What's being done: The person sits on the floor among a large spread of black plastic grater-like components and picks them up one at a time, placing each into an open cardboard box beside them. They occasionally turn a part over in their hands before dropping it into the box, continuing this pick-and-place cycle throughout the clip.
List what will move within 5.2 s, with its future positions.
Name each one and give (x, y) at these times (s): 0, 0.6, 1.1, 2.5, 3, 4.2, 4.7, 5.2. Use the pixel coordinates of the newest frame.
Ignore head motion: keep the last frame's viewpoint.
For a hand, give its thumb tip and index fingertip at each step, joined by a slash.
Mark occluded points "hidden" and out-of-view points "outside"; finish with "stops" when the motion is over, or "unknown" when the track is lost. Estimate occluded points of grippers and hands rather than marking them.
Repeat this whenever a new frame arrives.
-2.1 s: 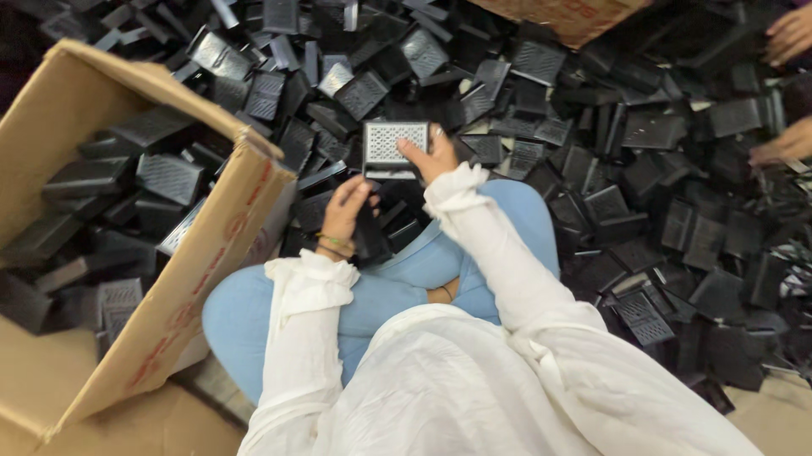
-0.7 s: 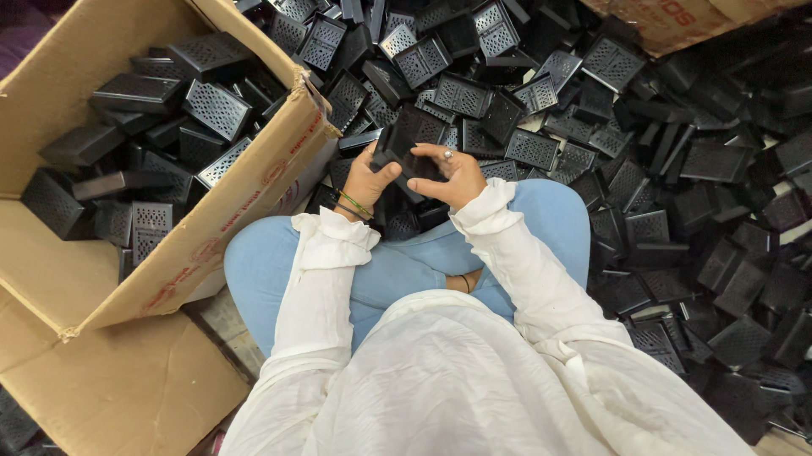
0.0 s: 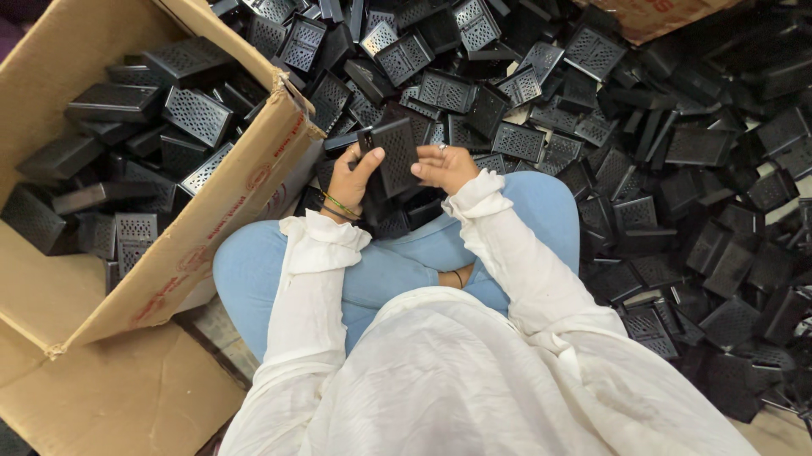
black plastic grater: (393, 157) (388, 157) (387, 162) (400, 152) (414, 162) (183, 141) stops
black plastic grater: hidden hidden hidden hidden hidden (426, 147) (398, 165) (391, 163)
left hand: (378, 153)/(383, 144) (390, 163)/(384, 145) (374, 158)/(376, 142) (392, 160)/(393, 154) (410, 178)/(404, 173) (373, 162)/(374, 158) (388, 168)/(388, 168) (389, 162)/(382, 133)
right hand: (417, 166)/(411, 151) (395, 186)/(400, 143) (398, 184)/(397, 145) (411, 162)/(405, 145) (435, 136)/(426, 131) (454, 141)/(458, 135) (412, 195)/(417, 144) (388, 190)/(399, 150)

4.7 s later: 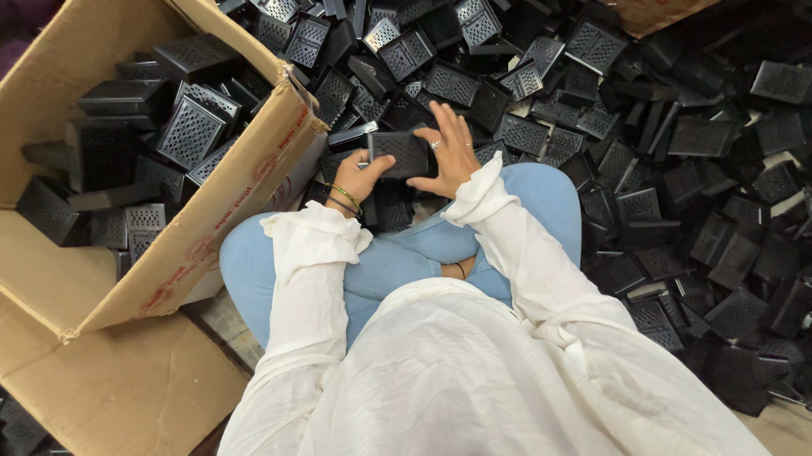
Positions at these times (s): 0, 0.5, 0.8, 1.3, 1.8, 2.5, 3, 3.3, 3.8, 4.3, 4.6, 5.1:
black plastic grater: (400, 155) (394, 151) (412, 136) (382, 163) (405, 145) (386, 158) (387, 130) (352, 91) (141, 150) stops
black plastic grater tray: hidden hidden hidden hidden hidden hidden hidden hidden hidden (266, 166) (284, 161) (340, 189)
left hand: (390, 159)/(390, 159) (392, 151)/(384, 123) (358, 139)/(376, 114) (343, 130)/(377, 118) (344, 131)/(382, 119) (371, 143)/(379, 126) (380, 141)/(386, 132) (364, 131)/(351, 138) (334, 159)/(359, 174) (252, 169)/(242, 114) (275, 157)/(271, 111) (344, 164)/(337, 143)
right hand: (414, 184)/(418, 133) (391, 179)/(400, 139) (419, 145)/(425, 119) (400, 154)/(408, 126) (399, 172)/(408, 139) (379, 171)/(388, 151) (413, 146)/(405, 142) (418, 143)/(413, 141) (393, 202)/(400, 192) (353, 222)/(335, 220) (383, 169)/(373, 166) (576, 175)/(587, 161)

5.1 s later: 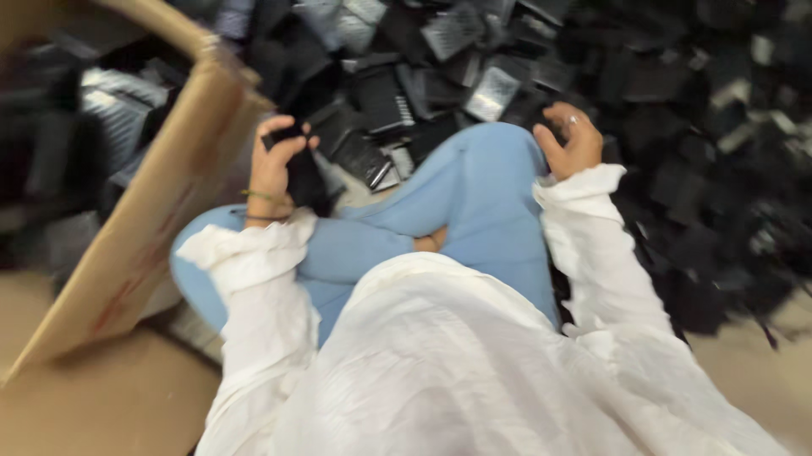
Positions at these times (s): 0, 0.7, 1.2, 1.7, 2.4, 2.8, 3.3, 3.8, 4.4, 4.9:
black plastic grater tray: (299, 171) (323, 164) (335, 166) (334, 157) (342, 155) (339, 155) (334, 163) (329, 162) (329, 166) (342, 158)
left hand: (300, 144)/(289, 121) (345, 164)/(334, 147) (353, 166)/(342, 149) (353, 158)/(341, 140) (360, 153)/(350, 137) (356, 138)/(347, 133) (343, 131)/(341, 131) (329, 121)/(331, 123) (327, 126)/(326, 126) (330, 141)/(335, 137)
right hand: (542, 131)/(552, 115) (558, 248)/(534, 263) (538, 150)/(534, 152) (539, 71)/(552, 51) (510, 83)/(525, 63) (423, 111)/(439, 85) (405, 126)/(409, 107) (416, 108)/(411, 94) (417, 110)/(427, 85) (342, 168)/(346, 138)

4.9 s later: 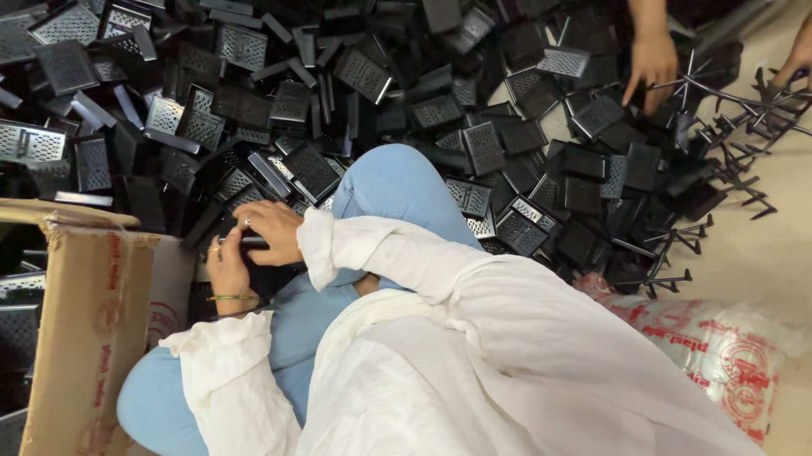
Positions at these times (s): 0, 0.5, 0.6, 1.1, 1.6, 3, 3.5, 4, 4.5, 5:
black plastic grater tray: (251, 243) (221, 249) (228, 248) (219, 253) (143, 261) hidden hidden hidden hidden hidden
black plastic grater: hidden hidden hidden hidden hidden (517, 157) (524, 158) (482, 138) (258, 218) (259, 219)
left hand: (234, 233)/(238, 227) (141, 258)/(187, 230) (150, 253)/(195, 226) (176, 239)/(189, 225) (162, 267)/(147, 290) unknown
right hand: (252, 253)/(241, 225) (243, 273)/(229, 240) (241, 278)/(226, 244) (238, 261)/(224, 235) (286, 220)/(277, 205) (519, 174)/(540, 142) (516, 183)/(532, 151) (488, 132)/(484, 121) (285, 213)/(283, 220) (502, 134)/(507, 146)

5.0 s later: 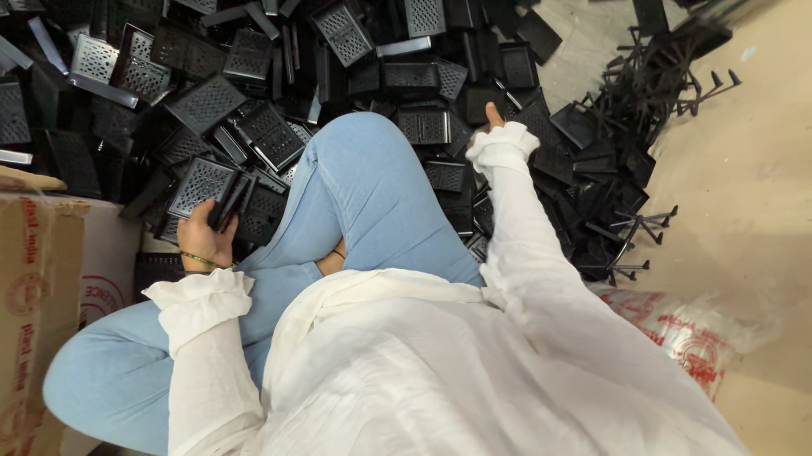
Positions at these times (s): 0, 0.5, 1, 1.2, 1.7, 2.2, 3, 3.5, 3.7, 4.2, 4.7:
black plastic grater: (207, 193) (212, 187) (216, 181) (217, 180) (222, 175) (195, 177) hidden hidden hidden hidden hidden
black plastic grater: (482, 104) (482, 87) (457, 39) (392, 46) (271, 67) hidden hidden hidden hidden hidden hidden
black plastic grater: hidden hidden hidden hidden hidden hidden (264, 79) (325, 78) (330, 73) (314, 80) (303, 86)
left hand: (207, 203)/(207, 201) (211, 200)/(205, 195) (218, 194)/(211, 189) (219, 192)/(213, 187) (228, 188)/(221, 183) (207, 183)/(207, 173) (184, 191)/(137, 188) (255, 163)/(235, 140) (276, 146)/(271, 98) (272, 153)/(269, 118) (287, 151)/(276, 103)
right hand: (477, 113)/(480, 126) (462, 86)/(465, 89) (431, 36)/(418, 38) (407, 31)/(392, 34) (275, 34)/(280, 22) (269, 180)/(220, 129) (244, 100)/(250, 62) (333, 60)/(308, 65) (334, 55)/(309, 61) (319, 70)/(303, 63) (304, 85)/(295, 73)

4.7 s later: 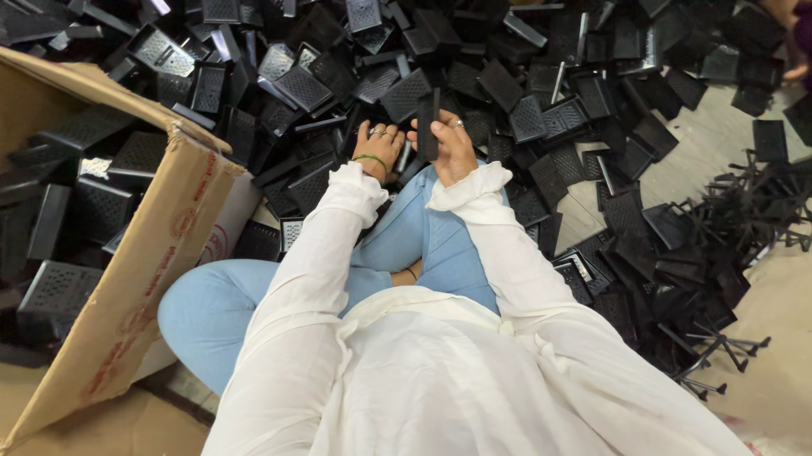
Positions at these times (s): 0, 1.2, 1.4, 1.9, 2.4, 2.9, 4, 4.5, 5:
black plastic grater: (429, 124) (321, 204) (299, 201) (180, 171) (137, 144) stops
black plastic grater: hidden hidden hidden hidden hidden hidden (368, 131) (313, 191) (319, 198)
left hand: (394, 173)/(400, 132) (286, 194)/(292, 172) (275, 188)/(274, 165) (148, 184)/(177, 162) (300, 198)/(281, 191) (320, 201)/(322, 196) (349, 161)/(331, 148) (250, 188)/(287, 166) (310, 181)/(304, 167)
right hand: (438, 125)/(431, 113) (307, 220)/(304, 192) (318, 206)/(311, 187) (350, 173)/(350, 158) (341, 208)/(336, 181) (352, 211)/(351, 166) (365, 154)/(375, 125) (315, 216)/(316, 188) (318, 223)/(316, 194)

